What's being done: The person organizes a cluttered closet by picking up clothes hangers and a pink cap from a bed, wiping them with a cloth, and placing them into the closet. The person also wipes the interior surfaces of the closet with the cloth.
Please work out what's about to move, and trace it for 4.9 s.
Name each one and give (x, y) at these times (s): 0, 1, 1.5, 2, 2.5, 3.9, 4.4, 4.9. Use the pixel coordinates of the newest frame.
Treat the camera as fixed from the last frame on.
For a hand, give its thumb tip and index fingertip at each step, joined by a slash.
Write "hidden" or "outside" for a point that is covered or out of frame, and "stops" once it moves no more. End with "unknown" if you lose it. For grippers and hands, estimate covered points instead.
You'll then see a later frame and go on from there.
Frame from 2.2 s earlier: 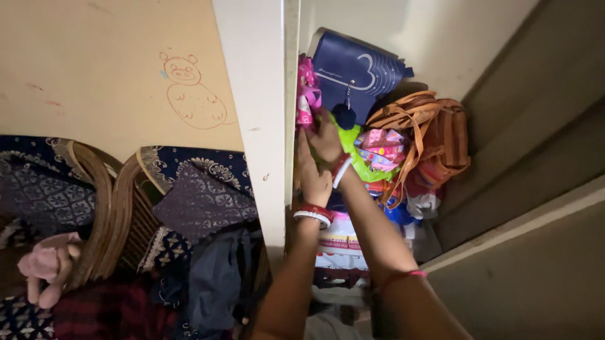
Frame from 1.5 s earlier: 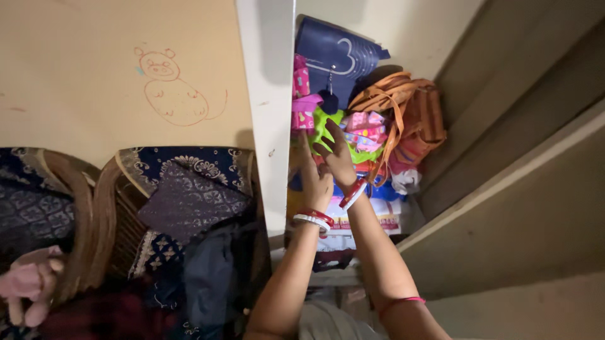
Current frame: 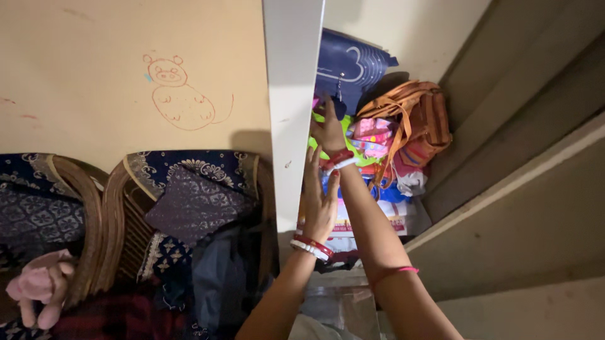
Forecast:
left hand: (337, 171)/(319, 147) (366, 292)/(381, 292) outside outside outside outside outside outside
right hand: (308, 118)/(327, 93) (471, 336)/(471, 325) outside outside outside outside outside outside

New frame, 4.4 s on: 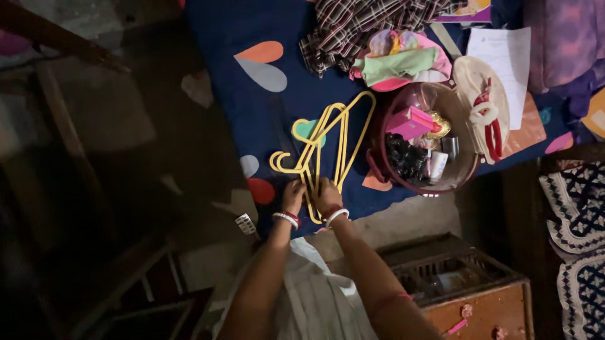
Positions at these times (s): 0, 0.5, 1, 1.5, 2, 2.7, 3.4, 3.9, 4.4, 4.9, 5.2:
bunch of yellow hangers: (321, 156) (329, 155) (332, 148) (325, 133) (327, 101) (327, 107) (327, 110) (329, 112) (368, 162) (375, 315) outside
black plastic hangers: (284, 132) (292, 148) (309, 137) (308, 112) (295, 79) (300, 82) (306, 86) (307, 94) (355, 98) (400, 216) (417, 279)
light green cloth: (399, 65) (399, 65) (399, 65) (399, 65) (391, 83) (389, 73) (389, 73) (385, 89) (411, 102) (473, 230) (590, 272)
left hand: (308, 176)/(310, 173) (294, 187)/(283, 179) (328, 174)/(324, 168) (320, 148)/(317, 147) (307, 121)/(310, 124) (308, 126)/(307, 128) (309, 128)/(307, 130) (312, 129)/(312, 133) (334, 173)/(335, 169) (337, 317)/(352, 297) outside
right hand: (311, 187)/(319, 180) (309, 203)/(322, 185) (310, 198)/(316, 176) (383, 120)/(383, 110) (396, 93)/(397, 93) (376, 118)/(382, 93) (381, 106)/(380, 88) (383, 107)/(385, 97) (375, 130)/(371, 125) (493, 231)/(507, 225) outside

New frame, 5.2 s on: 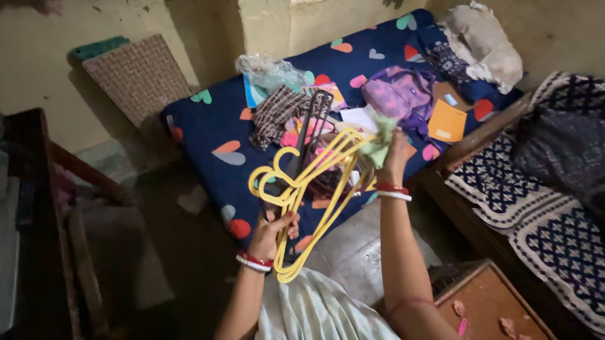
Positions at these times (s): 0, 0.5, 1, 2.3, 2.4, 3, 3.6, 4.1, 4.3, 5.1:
bunch of yellow hangers: (314, 194) (349, 249) (352, 267) outside outside outside (300, 329) outside outside outside
black plastic hangers: (304, 161) (329, 212) (323, 238) outside outside outside (356, 329) (320, 318) outside (308, 314)
light green cloth: (380, 140) (411, 211) (370, 287) outside outside (398, 338) outside (444, 319) (361, 307) outside
left hand: (293, 212)/(299, 204) (323, 270)/(329, 258) (329, 295)/(333, 282) outside outside outside outside/(294, 334) outside outside outside
right hand: (396, 131)/(393, 125) (420, 198)/(408, 194) (367, 282)/(359, 275) outside outside outside/(398, 325) outside (444, 326)/(455, 309) (381, 330)/(368, 319) outside

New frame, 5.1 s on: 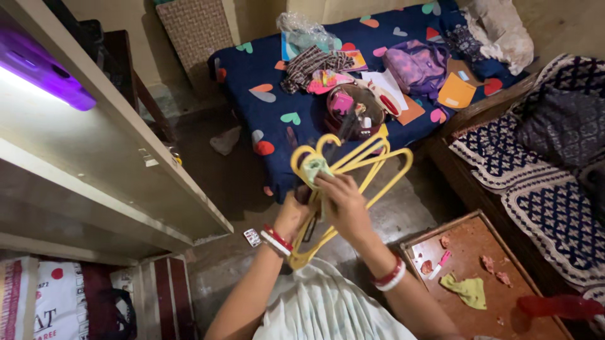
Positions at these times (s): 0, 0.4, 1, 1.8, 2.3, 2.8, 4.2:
bunch of yellow hangers: (348, 189) (318, 197) (323, 198) (313, 185) (329, 225) (340, 213) (272, 216)
black plastic hangers: (331, 165) (313, 155) (319, 147) (295, 153) (324, 192) (341, 201) (266, 183)
light green cloth: (316, 171) (372, 173) (317, 159) (339, 224) (321, 171) (321, 175) (288, 208)
left hand: (324, 198)/(324, 191) (325, 206)/(323, 175) (327, 208)/(320, 175) (313, 186)/(311, 153) (329, 221)/(337, 216) (335, 216)/(344, 207) (267, 217)/(268, 210)
right hand: (331, 195)/(324, 176) (377, 190)/(379, 169) (327, 190)/(321, 167) (367, 234)/(351, 217) (325, 173)/(329, 161) (305, 171)/(326, 173) (295, 211)/(289, 199)

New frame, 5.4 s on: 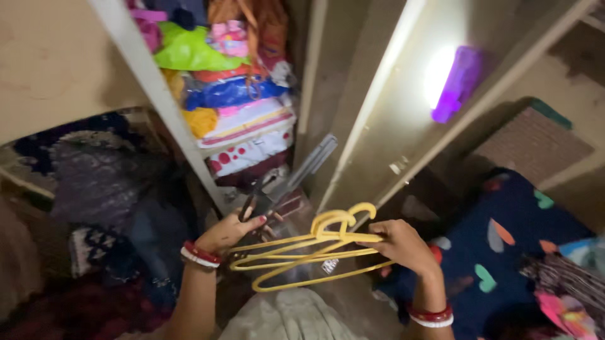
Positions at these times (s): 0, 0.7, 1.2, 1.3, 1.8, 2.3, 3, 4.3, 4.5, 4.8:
bunch of yellow hangers: (321, 250) (259, 212) (245, 205) (241, 203) (221, 171) outside outside outside outside outside
black plastic hangers: (279, 191) (259, 177) (249, 169) (242, 167) (199, 140) (158, 78) outside outside outside outside
left hand: (266, 220)/(275, 219) (236, 208)/(248, 200) (235, 193)/(248, 193) (224, 188)/(236, 181) (189, 151)/(203, 151) (166, 95)/(177, 87) (125, 15)/outside outside outside outside
right hand: (367, 244)/(373, 243) (292, 193)/(292, 176) (266, 186)/(275, 180) (260, 182)/(269, 175) (250, 160)/(258, 152) outside outside outside outside outside

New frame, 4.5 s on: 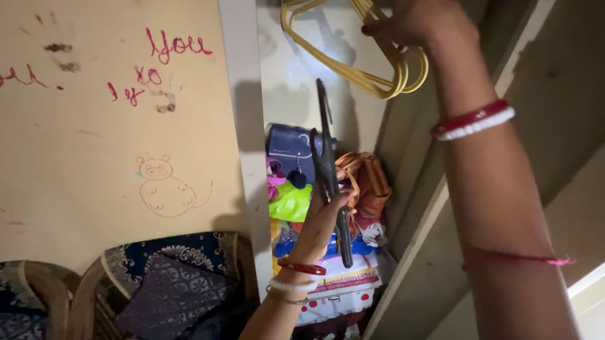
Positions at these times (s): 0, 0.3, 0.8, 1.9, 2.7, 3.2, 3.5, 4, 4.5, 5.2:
bunch of yellow hangers: (357, 47) (375, 39) (380, 58) (380, 58) (344, 54) (299, 59) (304, 54) (304, 54) hidden hidden
black plastic hangers: (329, 170) (325, 172) (325, 143) (365, 30) (337, 21) (279, 25) (280, 33) hidden hidden hidden
left hand: (344, 194)/(342, 175) (330, 194)/(329, 180) (335, 152)/(316, 123) (345, 105)/(325, 90) (337, 110)/(320, 81) (320, 110)/(285, 81) (312, 116)/(287, 92) (347, 221)/(344, 170) (487, 319)/(511, 329) unknown
right hand: (368, 35)/(379, 17) (423, 34)/(433, 7) (348, 208)/(348, 169) (377, 30)/(390, 21) (346, 42)/(351, 23) (298, 26)/(302, 26) (333, 27)/(322, 37) (473, 190)/(445, 170) outside unknown

